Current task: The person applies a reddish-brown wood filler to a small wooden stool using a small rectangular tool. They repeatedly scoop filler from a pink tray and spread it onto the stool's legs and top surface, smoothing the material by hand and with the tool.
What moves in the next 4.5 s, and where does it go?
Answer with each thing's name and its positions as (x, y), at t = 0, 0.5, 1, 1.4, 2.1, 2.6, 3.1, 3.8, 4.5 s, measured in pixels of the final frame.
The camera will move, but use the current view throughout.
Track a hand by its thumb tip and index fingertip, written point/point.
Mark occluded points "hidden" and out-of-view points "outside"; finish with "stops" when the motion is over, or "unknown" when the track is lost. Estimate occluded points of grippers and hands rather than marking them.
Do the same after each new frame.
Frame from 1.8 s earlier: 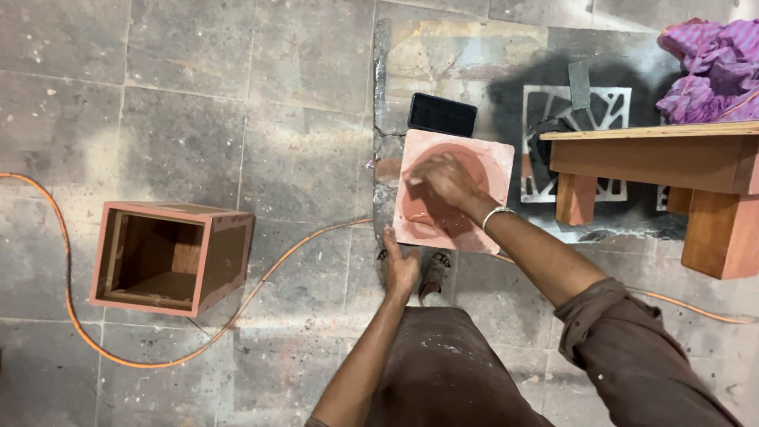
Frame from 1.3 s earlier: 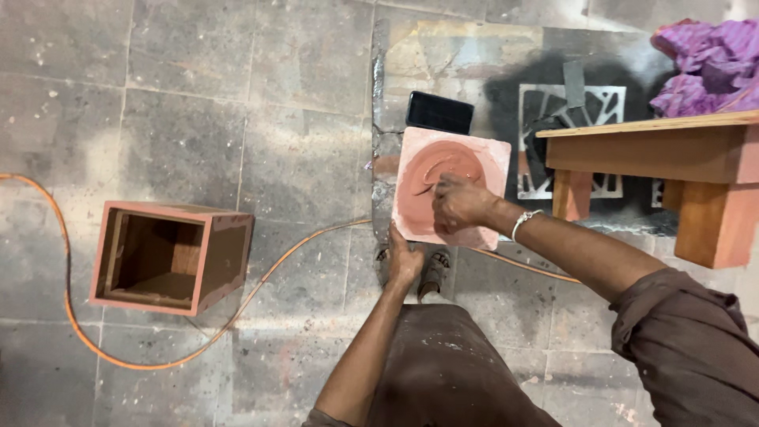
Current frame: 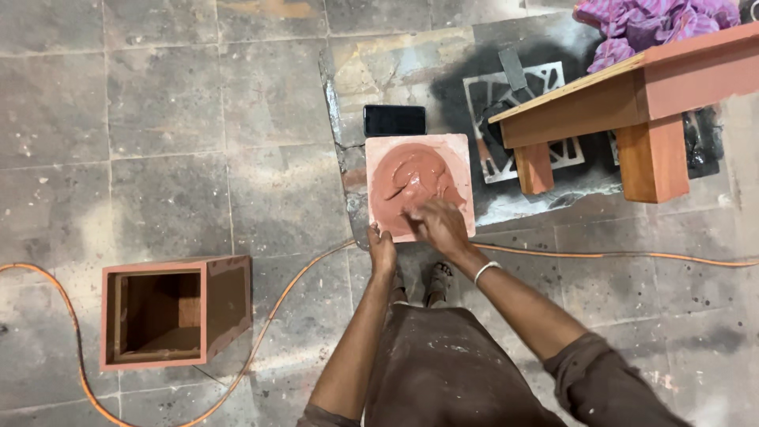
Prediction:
small wooden stool: (631, 113) (631, 113) (631, 113) (631, 113) (646, 106) outside (743, 99) outside (672, 127)
small rectangular putty scraper: (413, 217) (428, 234) (415, 208) (432, 218) (641, 259) outside outside (758, 157) (662, 43)
purple striped cloth: (650, 26) (650, 26) (650, 26) (650, 26) (650, 26) (650, 26) (650, 26) (650, 26) (646, 48)
left hand: (384, 230)/(374, 219) (387, 230)/(375, 219) (387, 231)/(374, 222) (389, 225)/(372, 213) (548, 147)/(531, 77) (669, 144)/(654, 83) (744, 101)/outside (743, 101)/outside (650, 158)/(659, 63)
right hand: (417, 223)/(411, 219) (427, 240)/(420, 231) (430, 229)/(419, 217) (433, 230)/(429, 224) (658, 263)/(637, 242) outside outside outside (682, 40)/(663, 28)

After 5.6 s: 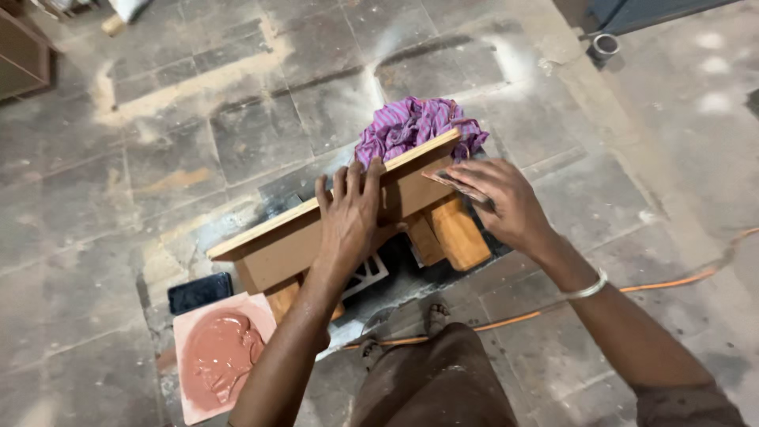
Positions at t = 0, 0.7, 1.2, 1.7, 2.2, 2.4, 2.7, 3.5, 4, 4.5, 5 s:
small wooden stool: (350, 225) (317, 237) (321, 229) stops
small rectangular putty scraper: (453, 184) (430, 171) (425, 172) (434, 170) (435, 194) (406, 205) (429, 159) (385, 218) (374, 211) (425, 165) (452, 183)
left hand: (405, 227)/(372, 155) (375, 212)/(354, 160) (375, 221)/(354, 164) (389, 222)/(358, 161) (376, 213)/(352, 158) (363, 232)/(319, 165) (354, 235)/(314, 164) (335, 226)/(317, 162) (336, 217)/(320, 161) (346, 235)/(317, 162) (347, 240)/(310, 158)
right hand: (474, 196)/(451, 170) (447, 172)/(416, 156) (450, 182)/(415, 158) (460, 184)/(426, 163) (451, 202)/(424, 182) (423, 223)/(395, 199) (425, 169)/(423, 161) (407, 228)/(376, 204) (387, 228)/(375, 207) (450, 174)/(418, 150) (467, 188)/(443, 176)

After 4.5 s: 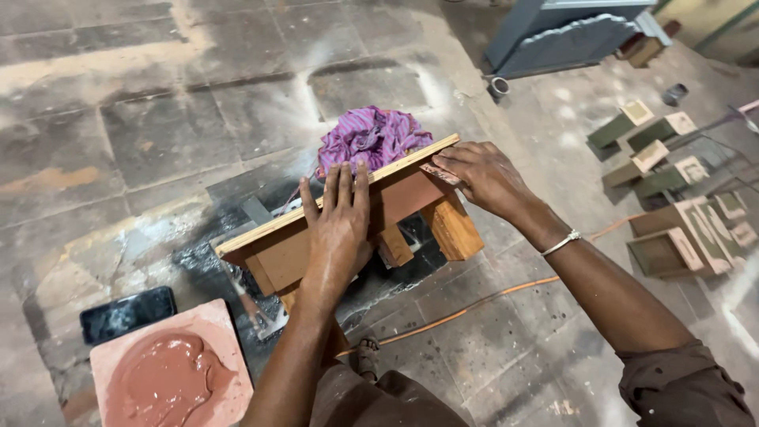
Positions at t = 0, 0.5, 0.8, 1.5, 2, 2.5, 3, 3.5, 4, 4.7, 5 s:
small wooden stool: (350, 223) (350, 223) (350, 223) (350, 223) (350, 223) (350, 223) (350, 223) (355, 229) (371, 224) (349, 246) (349, 246)
small rectangular putty scraper: (441, 174) (469, 192) (466, 212) (472, 232) (452, 213) (475, 218) (460, 214) (508, 234) (358, 307) (334, 317) (339, 306)
left hand: (368, 239)/(357, 162) (373, 243)/(352, 156) (374, 242)/(351, 157) (389, 211)/(393, 165) (388, 213)/(389, 168) (390, 209)/(389, 170) (392, 211)/(392, 168) (393, 227)/(381, 179) (254, 267)/(227, 236) (275, 303)/(260, 262) (273, 297)/(267, 258)
right hand: (463, 184)/(436, 160) (480, 197)/(463, 184) (479, 225)/(461, 202) (488, 238)/(467, 222) (468, 229)/(448, 204) (482, 229)/(464, 207) (461, 219)/(455, 201) (510, 240)/(499, 227) (377, 310)/(337, 293) (352, 320)/(326, 305) (363, 315)/(332, 294)

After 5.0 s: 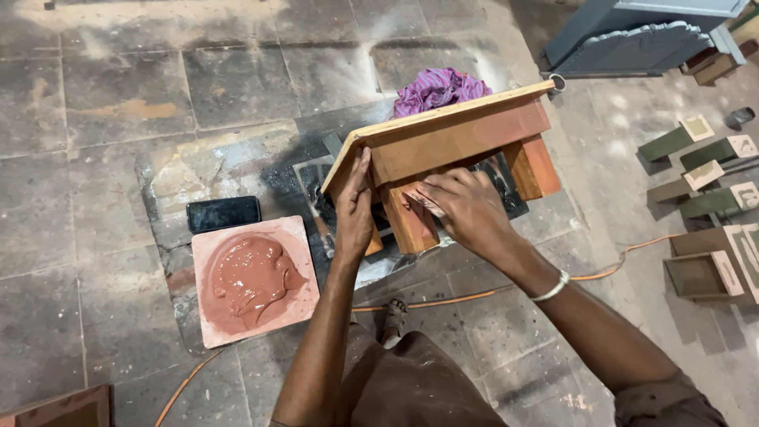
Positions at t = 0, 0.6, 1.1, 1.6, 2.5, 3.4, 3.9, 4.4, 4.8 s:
small rectangular putty scraper: (423, 202) (418, 223) (436, 253) (447, 233) (433, 169) (406, 188) (396, 176) (411, 192) (450, 142)
left hand: (364, 190)/(367, 154) (366, 200)/(363, 156) (367, 197)/(366, 151) (368, 200)/(366, 153) (366, 193)/(358, 156) (368, 195)/(367, 165) (383, 193)/(368, 164) stops
right hand: (442, 214)/(420, 188) (439, 231)/(413, 208) (447, 258)/(429, 245) (475, 244)/(446, 221) (447, 185)/(430, 155) (427, 204)/(406, 181) (418, 194)/(399, 165) (420, 202)/(411, 175) (449, 140)/(453, 129)

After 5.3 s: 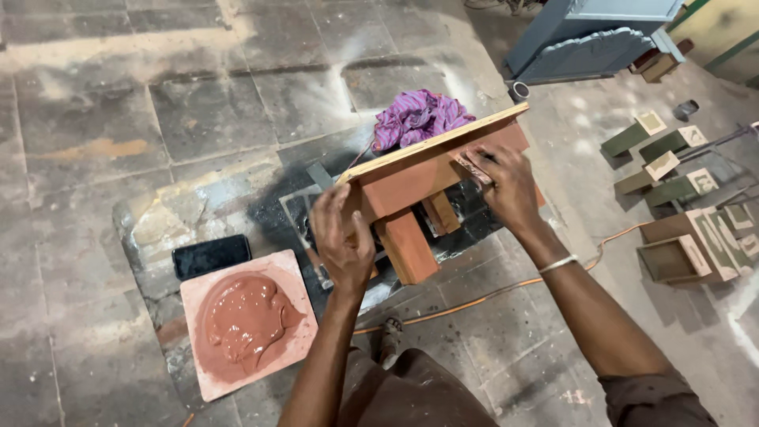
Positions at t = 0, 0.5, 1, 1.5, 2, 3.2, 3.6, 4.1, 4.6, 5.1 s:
small rectangular putty scraper: (472, 168) (492, 144) (463, 162) (507, 140) (439, 190) (482, 219) (457, 237) (424, 246) (434, 275) hidden
left hand: (355, 212)/(345, 184) (354, 196)/(362, 165) (348, 196)/(354, 159) (351, 199)/(359, 161) (355, 202)/(352, 161) (386, 247)/(358, 220) (440, 284)/(399, 264) (435, 298)/(392, 274) (419, 300)/(376, 271) (361, 331)/(345, 307)
right hand: (481, 173)/(462, 160) (491, 152)/(489, 148) (466, 173)/(462, 152) (513, 151)/(505, 139) (431, 190)/(431, 181) (483, 221)/(463, 204) (459, 242)/(448, 224) (434, 251)/(420, 238) (443, 281)/(430, 275) (379, 248)/(366, 245)

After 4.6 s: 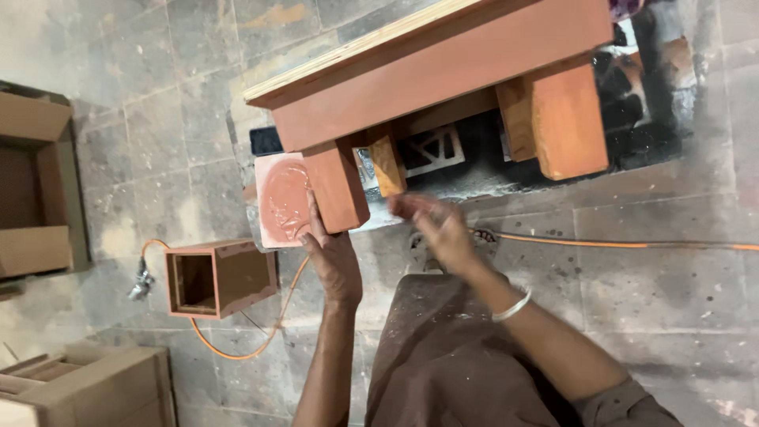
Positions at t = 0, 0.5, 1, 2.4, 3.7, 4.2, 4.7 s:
small rectangular putty scraper: (406, 208) hidden hidden (390, 200) hidden (383, 184) (532, 151)
left hand: (298, 232)/(312, 189) (320, 237)/(336, 210) (331, 212)/(355, 189) (350, 202)/(378, 187) (348, 213)/(376, 198) (354, 212)/(381, 198) (397, 214)/(414, 208)
right hand: (416, 217)/(400, 207) (394, 159)/(381, 153) (378, 140)/(372, 126) (403, 200)/(394, 194) (404, 174)/(393, 158) (380, 181)/(381, 187) (543, 171)/(540, 163)

